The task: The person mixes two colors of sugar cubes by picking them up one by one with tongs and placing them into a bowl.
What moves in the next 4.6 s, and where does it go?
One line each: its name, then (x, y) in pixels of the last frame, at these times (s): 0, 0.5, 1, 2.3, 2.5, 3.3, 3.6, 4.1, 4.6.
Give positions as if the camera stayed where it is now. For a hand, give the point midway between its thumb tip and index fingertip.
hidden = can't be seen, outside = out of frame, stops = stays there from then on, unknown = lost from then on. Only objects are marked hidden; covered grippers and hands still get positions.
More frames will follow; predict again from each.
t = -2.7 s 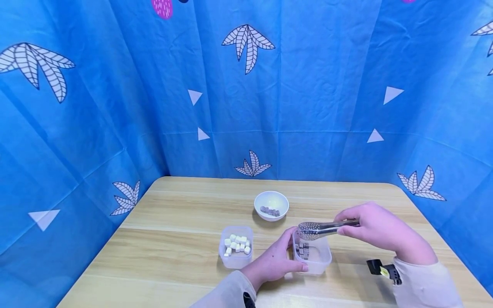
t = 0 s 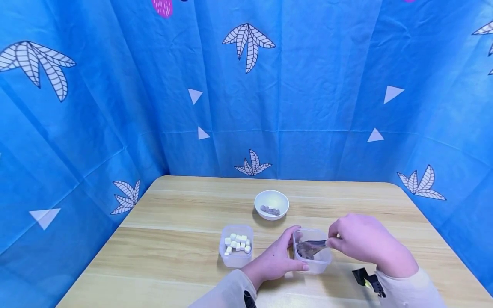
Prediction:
metal tongs: (318, 246) (319, 241) (325, 220) (307, 206) (308, 205) (327, 224) (324, 237) (319, 239) (318, 241)
brown sugar cube: hidden (301, 246) (302, 221) (280, 210) stops
right hand: (326, 248) (329, 244) (334, 224) (312, 213) (315, 212) (335, 224) (331, 238) (323, 242) (323, 246)

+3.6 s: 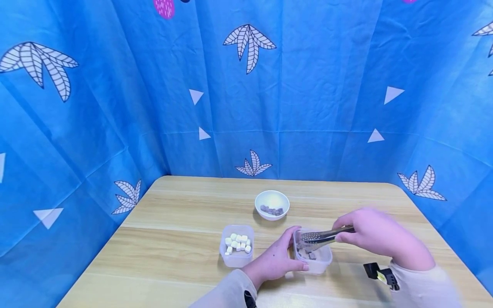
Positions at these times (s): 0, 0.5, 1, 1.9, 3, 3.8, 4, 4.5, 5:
metal tongs: (324, 237) (319, 239) (318, 241) (319, 241) (324, 222) (307, 205) (306, 204) (306, 206) (318, 209)
brown sugar cube: hidden hidden hidden (300, 247) (298, 223) (285, 200) (285, 199) (270, 207) (270, 207)
right hand: (331, 237) (323, 242) (323, 245) (324, 246) (335, 224) (314, 210) (312, 210) (313, 213) (323, 213)

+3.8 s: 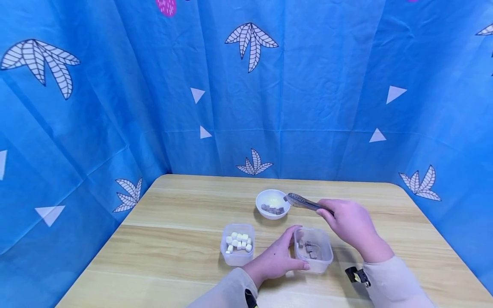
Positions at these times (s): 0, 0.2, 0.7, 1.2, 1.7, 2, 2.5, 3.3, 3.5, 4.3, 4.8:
metal tongs: (308, 204) (307, 203) (307, 205) (319, 208) (327, 223) (325, 233) (320, 238) (319, 244) (320, 240) (324, 226) (313, 212)
brown sugar cube: (286, 198) (286, 198) (271, 206) stops
brown sugar cube: hidden hidden hidden hidden hidden hidden hidden hidden (301, 245) (298, 227) (287, 209)
right hand: (315, 209) (314, 209) (314, 212) (324, 212) (333, 223) (332, 233) (325, 239) (324, 246) (326, 243) (331, 229) (320, 217)

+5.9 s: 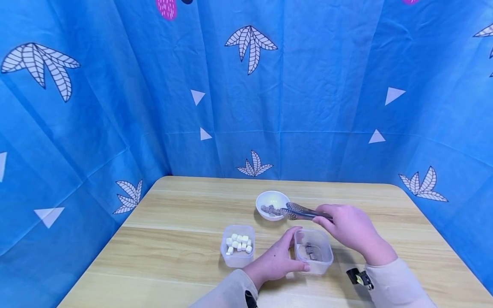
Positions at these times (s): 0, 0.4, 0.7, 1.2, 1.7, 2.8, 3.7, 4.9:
metal tongs: (307, 213) (311, 215) (319, 217) (327, 225) (328, 238) (320, 243) (325, 232) (304, 211)
brown sugar cube: hidden hidden hidden hidden hidden hidden (302, 233) (283, 207)
right hand: (312, 219) (317, 219) (325, 220) (333, 227) (336, 237) (323, 246) (332, 233) (311, 216)

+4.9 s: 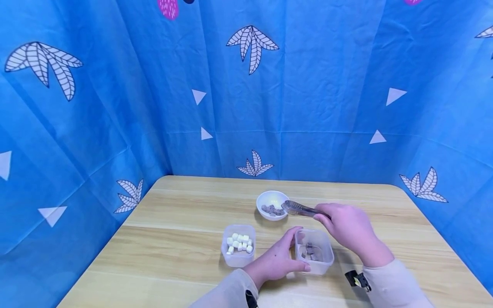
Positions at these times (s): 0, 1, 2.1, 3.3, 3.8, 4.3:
metal tongs: (305, 210) (318, 215) (324, 243) (325, 225) (314, 210) (307, 211)
brown sugar cube: (283, 206) (275, 213) hidden hidden hidden hidden
brown sugar cube: hidden hidden hidden (299, 226) (290, 207) (285, 207)
right hand: (312, 216) (322, 218) (329, 242) (333, 225) (323, 214) (315, 216)

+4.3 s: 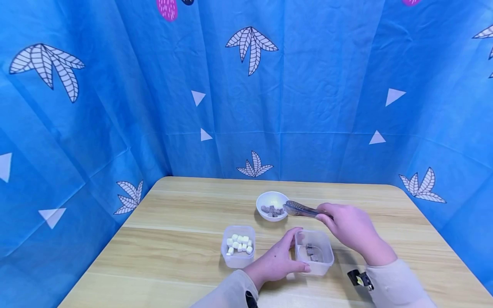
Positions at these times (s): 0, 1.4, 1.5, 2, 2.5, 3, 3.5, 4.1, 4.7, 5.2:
metal tongs: (307, 211) (323, 218) (325, 221) (327, 239) (321, 247) (321, 250) (319, 244) (321, 247) (324, 225) (310, 211)
brown sugar cube: hidden hidden hidden hidden hidden hidden hidden (302, 252) (298, 222) (287, 206)
right hand: (314, 216) (330, 219) (332, 223) (333, 240) (330, 249) (330, 252) (326, 248) (328, 250) (331, 226) (318, 216)

